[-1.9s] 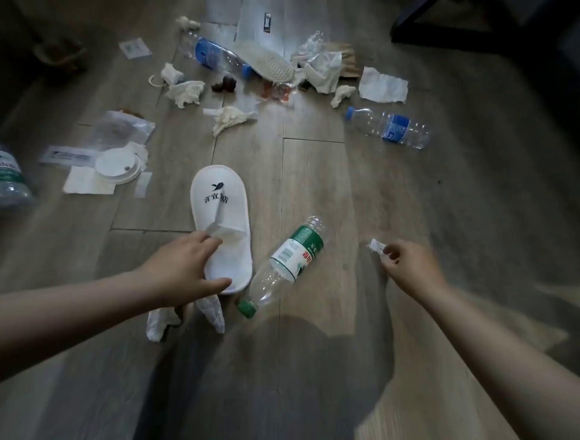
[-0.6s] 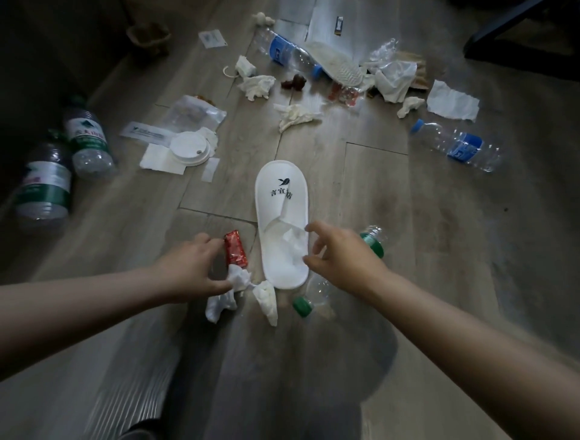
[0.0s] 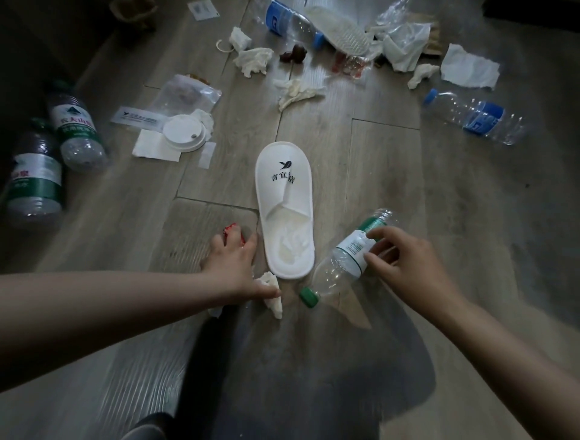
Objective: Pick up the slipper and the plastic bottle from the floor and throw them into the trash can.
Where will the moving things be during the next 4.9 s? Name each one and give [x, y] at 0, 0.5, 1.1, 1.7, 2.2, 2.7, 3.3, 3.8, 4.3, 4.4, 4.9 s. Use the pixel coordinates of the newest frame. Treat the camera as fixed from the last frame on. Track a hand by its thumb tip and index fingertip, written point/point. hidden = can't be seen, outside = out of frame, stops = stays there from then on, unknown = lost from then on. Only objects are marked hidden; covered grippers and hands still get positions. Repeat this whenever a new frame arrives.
white slipper with logo: [285, 210] [285, 210] [285, 210] [285, 210] [285, 210] [303, 199] [303, 160] hidden hidden hidden hidden
green-label plastic bottle: [347, 257] [347, 257] [347, 257] [347, 257] [346, 254] [376, 265] [406, 264] hidden hidden hidden hidden
crumpled tissues with red wrapper: [254, 286] [241, 285] [245, 290] [270, 222] [293, 218] [300, 213] [285, 182] hidden hidden hidden hidden
left hand: [280, 290]/[254, 230] [263, 302]/[235, 232] [257, 293]/[245, 266] [293, 229]/[267, 217] [317, 242]/[272, 208] [326, 244]/[287, 200] [301, 222]/[268, 172] unknown
right hand: [366, 253]/[365, 236] [362, 258]/[361, 241] [365, 265]/[363, 251] [374, 255]/[375, 243] [342, 236]/[390, 216] [358, 249]/[392, 223] [388, 239]/[410, 216] unknown

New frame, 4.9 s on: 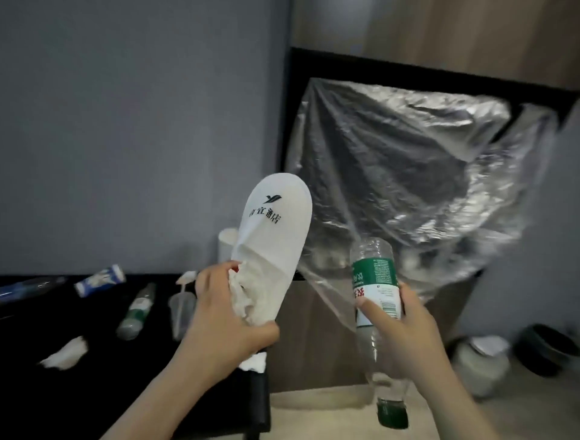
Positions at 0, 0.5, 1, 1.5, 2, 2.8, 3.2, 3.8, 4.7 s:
white slipper with logo: [270, 249] outside outside outside outside outside outside outside outside
green-label plastic bottle: [380, 327] outside outside outside outside outside outside outside outside
crumpled tissues with red wrapper: [246, 290] [514, 305] outside outside outside outside outside outside outside
left hand: [278, 326]/[253, 266] outside outside outside outside outside outside outside outside
right hand: [362, 303]/[375, 292] outside outside outside outside outside outside outside outside

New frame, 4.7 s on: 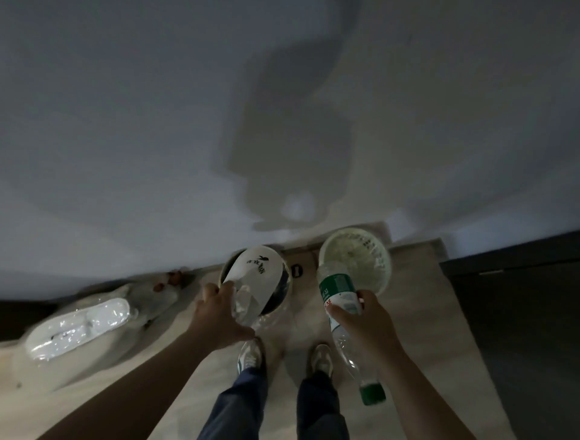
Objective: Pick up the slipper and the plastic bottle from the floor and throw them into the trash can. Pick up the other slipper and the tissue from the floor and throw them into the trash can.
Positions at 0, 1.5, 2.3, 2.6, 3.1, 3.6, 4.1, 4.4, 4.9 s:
white slipper with logo: [253, 283] [264, 280] stops
green-label plastic bottle: [350, 328] [347, 292] [304, 302] [304, 302] [285, 328] [324, 306] [365, 273] [365, 273] hidden
crumpled tissues with red wrapper: [243, 303] [260, 286] [260, 286] [260, 286] [260, 286] [260, 286] hidden hidden hidden
left hand: [254, 335]/[233, 282] [285, 306]/[279, 293] [293, 306]/[288, 294] [287, 313]/[277, 294] [278, 319]/[274, 297] [294, 318]/[283, 297] [322, 301]/[309, 284] [344, 298]/[331, 279] [293, 253]/[239, 143]
right hand: [329, 305]/[347, 299] [345, 290]/[360, 281] [322, 315]/[327, 309] [301, 333]/[307, 319] [283, 350]/[291, 335] [322, 328]/[335, 321] [367, 292]/[385, 279] [397, 278]/[401, 258] [505, 106]/[452, 27]

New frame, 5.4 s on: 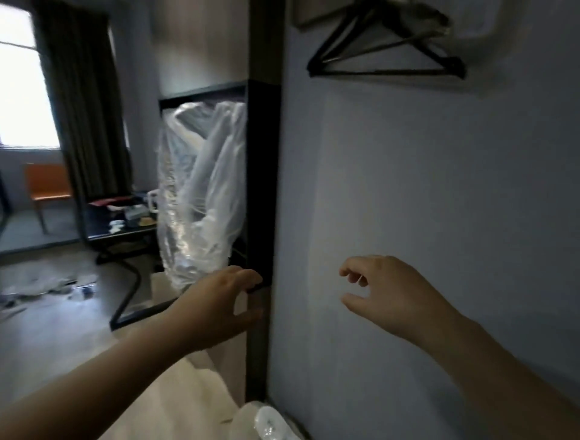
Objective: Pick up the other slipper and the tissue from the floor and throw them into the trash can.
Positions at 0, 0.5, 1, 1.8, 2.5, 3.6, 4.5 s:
left hand: [263, 311]/[266, 278] [30, 317]/[36, 289] outside outside outside outside outside
right hand: [338, 292]/[334, 270] [94, 279]/[97, 267] [44, 243]/[41, 234] outside outside outside outside/[2, 208]

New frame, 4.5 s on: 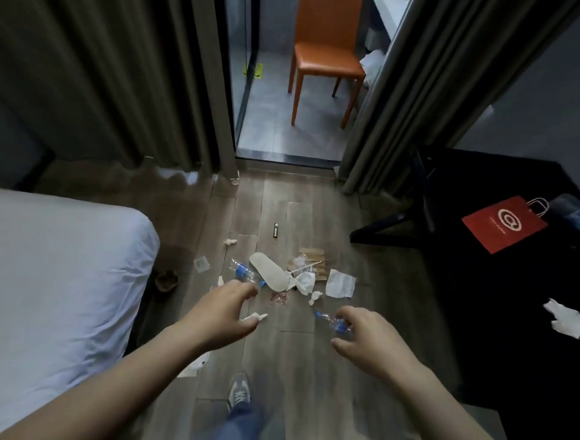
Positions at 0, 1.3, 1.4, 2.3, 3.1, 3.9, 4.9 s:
white slipper with textured sole: [270, 271] [270, 271] [270, 271] [270, 271] [270, 271] [268, 272] [300, 270]
bunch of white tissues and wrappers: [256, 318] [256, 318] [256, 318] [257, 317] [255, 312] [244, 304] [263, 308]
left hand: [263, 312]/[261, 289] [264, 312]/[260, 305] [262, 314]/[258, 307] [258, 318]/[253, 309] [251, 312]/[250, 309] [247, 312]/[240, 296] [263, 313]/[260, 296]
right hand: [330, 335]/[332, 313] [291, 309]/[291, 301] [288, 310]/[287, 301] [283, 306]/[282, 296] [275, 300]/[278, 288] [273, 290]/[280, 268] [297, 289]/[308, 269]

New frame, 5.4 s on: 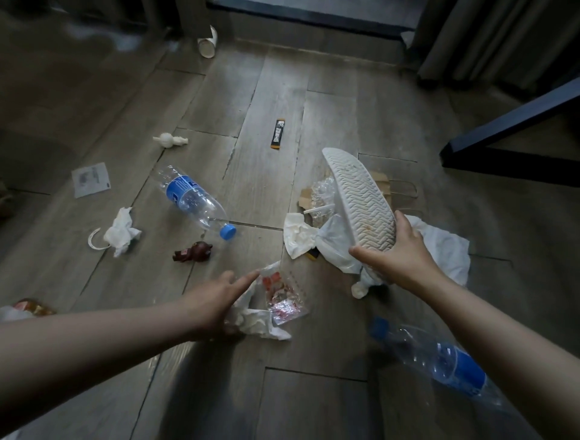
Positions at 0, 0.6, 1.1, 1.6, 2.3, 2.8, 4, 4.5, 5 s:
white slipper with textured sole: [362, 207] [384, 215] [386, 217] [366, 243] [365, 245] [375, 236] hidden hidden hidden
bunch of white tissues and wrappers: [254, 315] [276, 317] [300, 281] [317, 268] [325, 269] [326, 251] hidden hidden hidden
left hand: [243, 329]/[263, 263] [265, 322]/[299, 277] [298, 295]/[309, 225] [318, 278]/[329, 212] [324, 282]/[339, 243] [326, 270]/[318, 245] unknown
right hand: [351, 248]/[392, 207] [368, 252]/[412, 219] [370, 252]/[414, 222] [357, 277]/[378, 249] [355, 278]/[378, 250] [364, 266]/[393, 240] unknown

